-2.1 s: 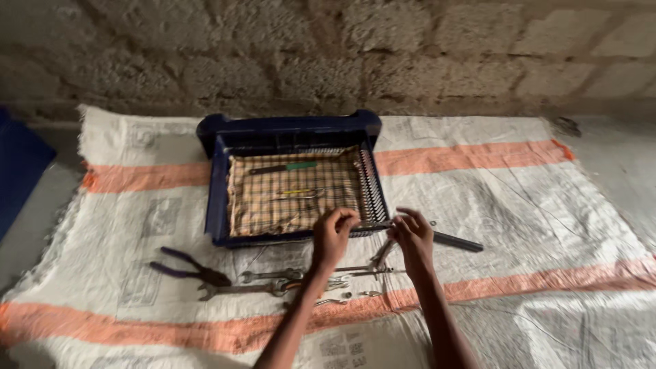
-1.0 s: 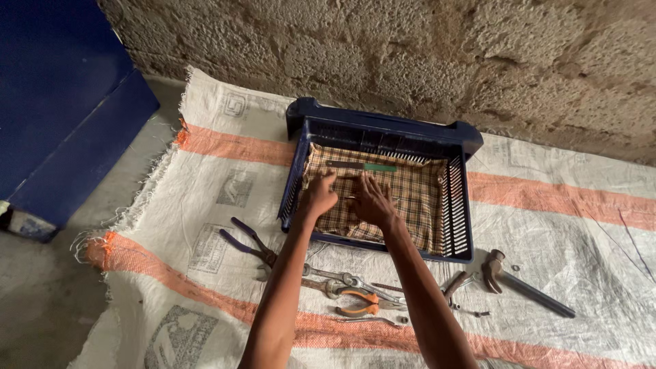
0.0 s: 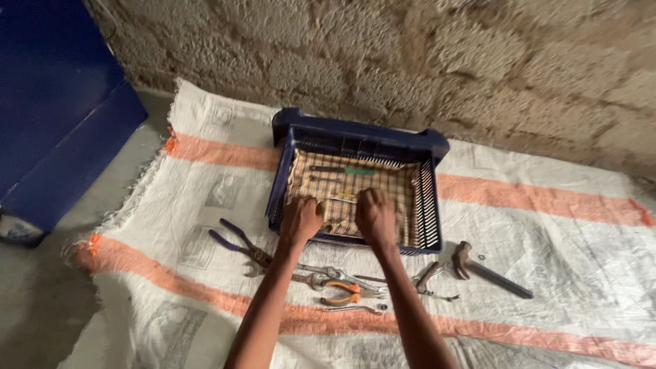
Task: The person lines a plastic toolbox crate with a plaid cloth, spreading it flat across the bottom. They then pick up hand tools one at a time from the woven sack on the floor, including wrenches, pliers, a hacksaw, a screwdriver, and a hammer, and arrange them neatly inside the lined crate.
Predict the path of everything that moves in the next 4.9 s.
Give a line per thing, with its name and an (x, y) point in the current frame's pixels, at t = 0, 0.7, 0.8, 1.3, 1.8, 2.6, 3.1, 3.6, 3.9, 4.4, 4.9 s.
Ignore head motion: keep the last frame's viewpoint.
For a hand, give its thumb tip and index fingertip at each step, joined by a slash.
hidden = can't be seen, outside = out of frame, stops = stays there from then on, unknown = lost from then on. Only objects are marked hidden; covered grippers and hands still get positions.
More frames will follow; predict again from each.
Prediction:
long rusty hex key: (372, 279) (372, 279) (372, 279) (372, 279) (372, 279) (361, 267) (364, 250) (362, 202) (358, 200) (357, 213) (357, 222)
left hand: (317, 204)/(308, 215) (316, 198)/(313, 209) (317, 200)/(313, 210) (323, 211)/(316, 218) (325, 262)/(315, 231) (353, 269)/(351, 262) (340, 247)/(342, 241) (339, 195)/(337, 189) (333, 216)/(333, 187) (347, 223)/(333, 206) (354, 217)/(347, 206)
right hand: (362, 198)/(359, 198) (344, 257)/(357, 227) (342, 259)/(357, 227) (343, 259)/(356, 228) (378, 276)/(375, 264) (376, 271)/(368, 267) (382, 254)/(380, 248) (382, 203)/(379, 201) (374, 210)/(374, 203) (361, 221)/(369, 208) (374, 211)/(380, 201)

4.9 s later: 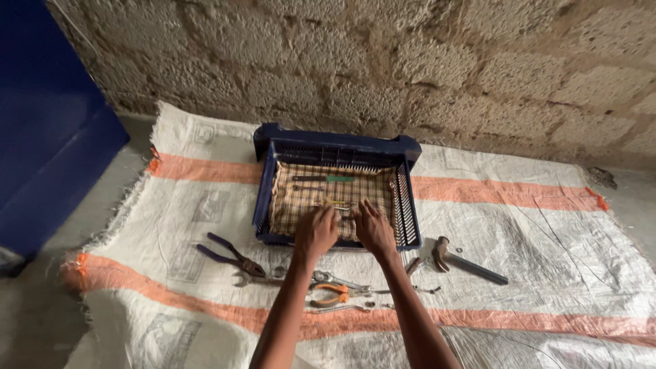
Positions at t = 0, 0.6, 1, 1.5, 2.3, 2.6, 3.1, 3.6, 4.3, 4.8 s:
bent silver metal rod: (339, 309) (339, 309) (339, 309) (339, 309) (348, 293) (358, 280) (339, 209) stops
left hand: (338, 216)/(331, 207) (303, 237)/(310, 224) (302, 241)/(310, 231) (328, 257)/(331, 250) (327, 298)/(325, 281) (336, 272)/(334, 272) (318, 206)/(318, 211) (310, 216)/(314, 213) (315, 210)/(319, 204) (331, 278)/(331, 273)
right hand: (356, 209)/(361, 200) (364, 241)/(362, 235) (370, 242)/(363, 238) (375, 260)/(383, 241) (366, 287)/(367, 290) (384, 266)/(381, 268) (368, 211)/(367, 211) (360, 220)/(354, 213) (371, 213)/(365, 205) (366, 264)/(360, 260)

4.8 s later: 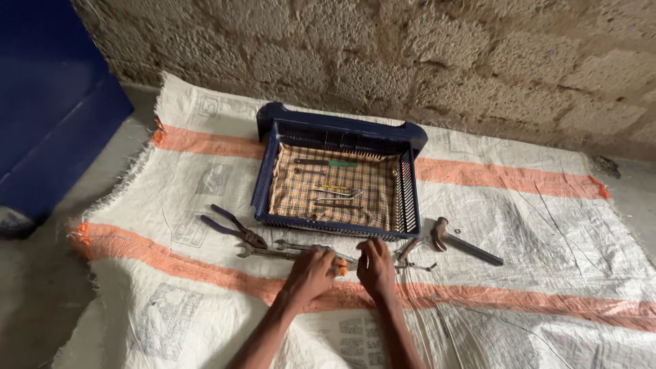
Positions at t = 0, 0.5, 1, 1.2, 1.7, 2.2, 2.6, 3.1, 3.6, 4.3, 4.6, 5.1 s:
orange-handled needle-nose pliers: (340, 268) (342, 263) (355, 206) (354, 178) stops
large silver open-end wrench: (346, 258) (346, 258) (346, 258) (346, 258) (346, 258) (346, 258) (346, 258) (346, 258) (346, 268) (327, 207) (300, 188) (290, 177)
left hand: (332, 265)/(331, 260) (328, 269)/(324, 269) (340, 210)/(340, 209) (343, 184)/(341, 181) (335, 184)/(342, 179) (339, 197)/(341, 195) (295, 216)/(293, 216) (332, 268)/(335, 248) (320, 268)/(332, 257) (307, 196)/(304, 191) (287, 171)/(288, 162) (291, 184)/(289, 167)
right hand: (367, 252)/(361, 249) (364, 267)/(359, 260) (381, 210)/(381, 202) (375, 186)/(375, 180) (380, 185)/(380, 174) (387, 185)/(381, 180) (378, 210)/(372, 207) (365, 270)/(363, 261) (365, 274)/(361, 267) (346, 218)/(349, 210) (309, 203)/(312, 197) (286, 195)/(288, 185)

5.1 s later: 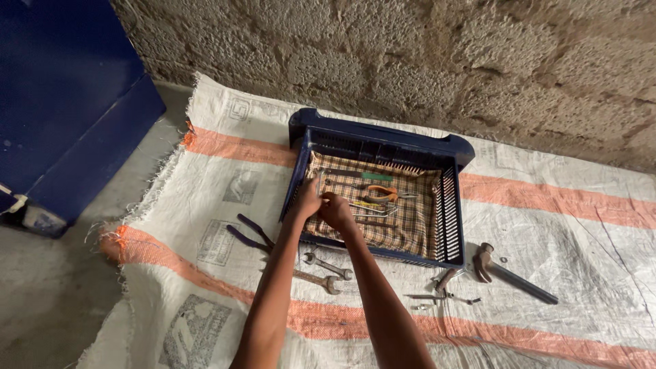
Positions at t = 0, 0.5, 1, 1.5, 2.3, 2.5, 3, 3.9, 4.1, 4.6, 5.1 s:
short steel open-end wrench: (328, 265) (328, 265) (328, 265) (332, 270) (415, 219) (432, 206) (428, 211) (432, 219) stops
thin dark metal pick: (423, 296) (423, 296) (423, 296) (423, 296) (423, 296) (423, 296) (423, 296) (433, 303) (433, 299) (435, 269) (416, 229)
left hand: (321, 193)/(320, 175) (316, 204)/(318, 197) (306, 263)/(304, 255) (316, 258)/(309, 250) (405, 194)/(406, 196) (427, 200)/(425, 191) (425, 208)/(414, 221) (407, 296)/(409, 294) (414, 292)/(412, 292) (407, 264)/(407, 264) (405, 229)/(405, 231)
right hand: (315, 206)/(318, 195) (349, 197)/(341, 194) (358, 285)/(355, 272) (354, 277)/(357, 275) (408, 239)/(413, 233) (420, 220)/(428, 227) (418, 230)/(420, 230) (450, 296)/(453, 293) (448, 298)/(451, 294) (456, 280)/(452, 271) (423, 225)/(425, 213)

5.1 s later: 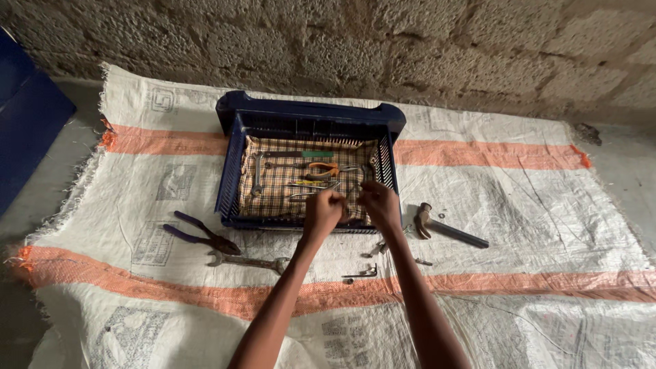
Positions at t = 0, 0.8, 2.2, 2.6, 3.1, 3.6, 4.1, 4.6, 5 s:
flat rusty metal file: hidden hidden (389, 241) (400, 243) (313, 199) (286, 178) stops
slim shiny combination wrench: (375, 250) (375, 250) (375, 250) (375, 250) (375, 250) (375, 250) (375, 250) (375, 250) (390, 244)
left hand: (345, 201)/(345, 203) (342, 193)/(344, 190) (380, 247)/(376, 247) (386, 249)/(385, 248) (299, 193)/(297, 192) (268, 178)/(269, 172) (277, 188)/(280, 183) (365, 259)/(369, 245) (363, 252)/(366, 239)
right hand: (361, 195)/(362, 183) (380, 187)/(372, 175) (388, 242)/(394, 235) (413, 229)/(416, 229) (331, 198)/(333, 194) (314, 190)/(295, 178) (349, 184)/(341, 178) (420, 239)/(414, 226) (405, 236)/(404, 229)

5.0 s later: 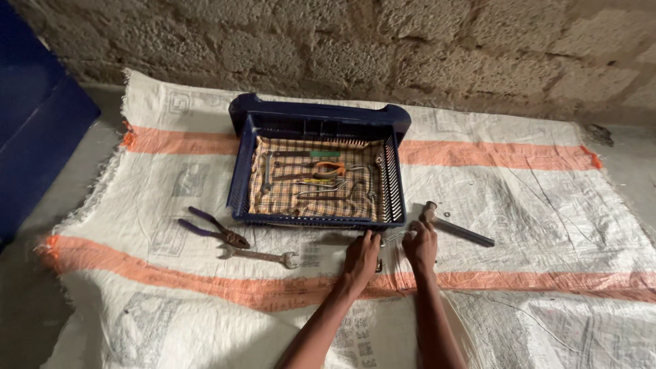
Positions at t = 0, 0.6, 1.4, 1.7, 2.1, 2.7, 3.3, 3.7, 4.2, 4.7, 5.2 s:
slim shiny combination wrench: (394, 236) (398, 219) (287, 179) (287, 195) (293, 201) stops
small metal bolt: hidden hidden hidden hidden hidden hidden (365, 244) (356, 241) (368, 220) (362, 187) hidden
left hand: (369, 247)/(373, 234) (373, 239)/(375, 237) (280, 181)/(283, 177) (278, 194)/(272, 197) (287, 194)/(289, 181) (358, 252)/(371, 237) (359, 245)/(359, 242) (352, 248)/(355, 240) (351, 220)/(358, 219) (300, 191)/(292, 204) (298, 192)/(292, 207)
right hand: (411, 231)/(410, 225) (448, 209)/(448, 202) (309, 191)/(308, 194) (310, 203)/(311, 200) (334, 182)/(328, 182) (402, 236)/(396, 233) (364, 241)/(367, 240) (360, 246)/(359, 242) (375, 219)/(375, 212) (361, 188)/(359, 193) (407, 190)/(405, 181)

